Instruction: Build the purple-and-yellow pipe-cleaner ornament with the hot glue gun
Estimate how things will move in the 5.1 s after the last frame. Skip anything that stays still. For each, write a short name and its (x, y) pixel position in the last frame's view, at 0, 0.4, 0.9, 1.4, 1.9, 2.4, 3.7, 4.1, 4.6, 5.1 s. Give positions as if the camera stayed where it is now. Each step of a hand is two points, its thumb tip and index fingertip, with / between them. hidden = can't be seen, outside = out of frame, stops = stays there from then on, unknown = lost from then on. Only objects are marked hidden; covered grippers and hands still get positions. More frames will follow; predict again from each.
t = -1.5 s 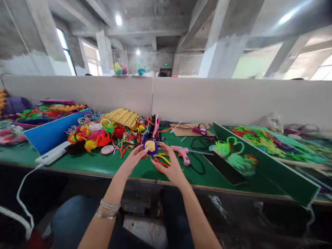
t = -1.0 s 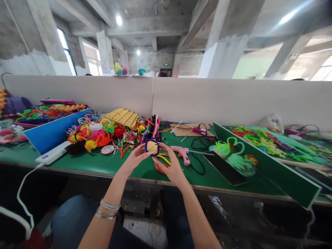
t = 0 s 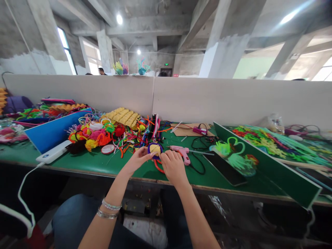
purple-and-yellow pipe-cleaner ornament: (155, 150) (153, 149) (155, 150) (154, 149) (156, 151) (158, 156) (157, 159) (157, 157) (156, 153) (160, 155)
left hand: (156, 153)/(151, 153) (154, 150)/(150, 151) (156, 153)/(151, 153) (155, 152)/(151, 151) (156, 158)/(155, 150) (156, 162)/(157, 154) (157, 164)/(157, 157) (156, 163)/(156, 155) (155, 157)/(157, 152) (157, 169)/(156, 145)
right hand: (162, 156)/(160, 158) (163, 156)/(162, 160) (160, 156)/(161, 155) (162, 156)/(161, 159) (166, 154)/(166, 155) (166, 156)/(163, 159) (164, 156)/(164, 162) (173, 152)/(171, 157) (163, 158)/(167, 143) (159, 162)/(162, 148)

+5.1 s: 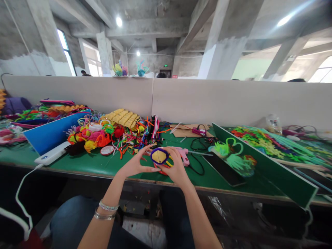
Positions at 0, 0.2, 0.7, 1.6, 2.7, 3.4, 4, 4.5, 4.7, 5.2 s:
purple-and-yellow pipe-cleaner ornament: (159, 156) (161, 154) (157, 156) (152, 150) (150, 149) (150, 152) (142, 148) (135, 148) (140, 149) (144, 150)
pink hot glue gun: (183, 153) (183, 153) (183, 153) (183, 153) (183, 153) (183, 153) (183, 153) (180, 151) (183, 151) (192, 146)
left hand: (156, 170)/(155, 146) (159, 171)/(158, 147) (155, 160)/(157, 151) (155, 158)/(150, 145) (152, 158)/(148, 142) (151, 158)/(150, 145) (141, 156)/(147, 143) (124, 154)/(147, 143) (135, 151)/(146, 145) (145, 155)/(147, 148)
right hand: (158, 163)/(161, 149) (160, 161)/(162, 148) (155, 162)/(160, 147) (157, 161)/(162, 143) (158, 160)/(159, 145) (180, 157)/(186, 151) (180, 157)/(186, 151) (181, 156)/(187, 151) (181, 156)/(190, 151) (187, 152)/(198, 152)

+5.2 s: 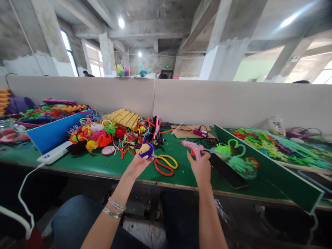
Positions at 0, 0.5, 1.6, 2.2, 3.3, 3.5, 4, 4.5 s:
pink hot glue gun: (194, 147) (194, 145) (181, 144) (170, 146) (170, 147) stops
left hand: (146, 156)/(148, 148) (152, 159)/(148, 145) (154, 157)/(148, 147) (153, 154)/(145, 146) stops
right hand: (188, 153)/(199, 153) (188, 150)/(194, 154) (177, 152)/(183, 147) (170, 154)/(175, 147) (174, 155)/(175, 146) (174, 155)/(175, 146) (175, 155)/(176, 147) (176, 155)/(178, 147)

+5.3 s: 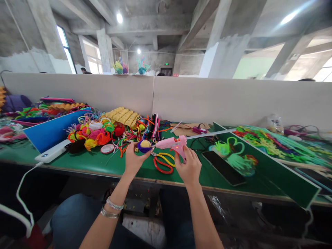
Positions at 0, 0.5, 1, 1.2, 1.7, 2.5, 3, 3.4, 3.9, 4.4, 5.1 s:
pink hot glue gun: (175, 144) (175, 144) (175, 144) (176, 144) (176, 144) (175, 145) (177, 145) (178, 144) (179, 144) (183, 144) (184, 151)
left hand: (150, 150)/(141, 144) (151, 150)/(142, 145) (151, 150)/(142, 145) (151, 150)/(142, 145) (152, 152)/(143, 144) (153, 155)/(145, 146) (154, 155)/(145, 146) (154, 156)/(146, 146) (155, 157)/(147, 147) (151, 156)/(143, 145) (146, 147)/(140, 144)
right hand: (178, 152)/(180, 145) (177, 151)/(180, 144) (178, 151)/(181, 144) (179, 151)/(181, 144) (178, 151)/(181, 144) (174, 152)/(180, 146) (178, 152)/(181, 146) (179, 152)/(182, 146) (180, 152)/(184, 145) (182, 151)/(189, 146) (184, 151)/(189, 149)

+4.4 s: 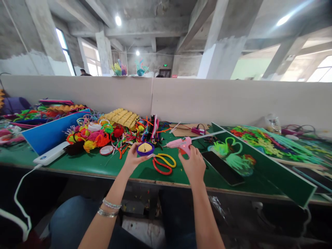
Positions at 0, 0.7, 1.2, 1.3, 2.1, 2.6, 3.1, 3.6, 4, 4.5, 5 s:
purple-and-yellow pipe-cleaner ornament: (145, 149) (140, 146) (140, 146) (140, 146) (147, 135) (147, 135) (146, 134) (142, 136) (143, 139) (165, 161) (156, 156)
pink hot glue gun: (182, 145) (182, 152) (186, 154) stops
long purple pipe cleaner: hidden hidden hidden hidden hidden (157, 139) (173, 149) (167, 150) (158, 162) (157, 178) (183, 169)
left hand: (150, 157)/(142, 146) (145, 148)/(139, 145) (144, 149)/(138, 145) (143, 149)/(138, 146) (150, 132)/(151, 133) (149, 133)/(151, 132) (147, 132)/(148, 132) (136, 135)/(148, 132) (138, 140)/(151, 137) (165, 165)/(167, 156) (159, 160)/(158, 154)
right hand: (181, 151)/(188, 146) (183, 151)/(188, 150) (153, 138)/(154, 139) (152, 139)/(154, 138) (155, 138)/(156, 138) (160, 148)/(160, 152) (186, 169)/(188, 176) (178, 163)/(181, 170) (169, 181)/(175, 185) (167, 149)/(162, 153) (180, 145)/(177, 153)

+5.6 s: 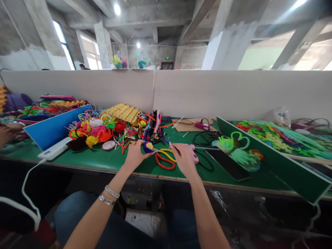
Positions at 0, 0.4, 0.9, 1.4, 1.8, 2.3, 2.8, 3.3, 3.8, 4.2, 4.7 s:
long purple pipe cleaner: (194, 170) (199, 175) (193, 169) (193, 169) (193, 168) (193, 167) (193, 166) (193, 166) (193, 167) stops
right hand: (171, 147)/(168, 147) (166, 149)/(163, 149) (160, 153)/(160, 153) (159, 153)/(159, 154) (159, 153)/(157, 148) (161, 153)/(157, 149) (160, 154)/(156, 149) (160, 154)/(156, 150) (159, 154)/(155, 148) (162, 154)/(157, 147) (163, 154)/(158, 149)

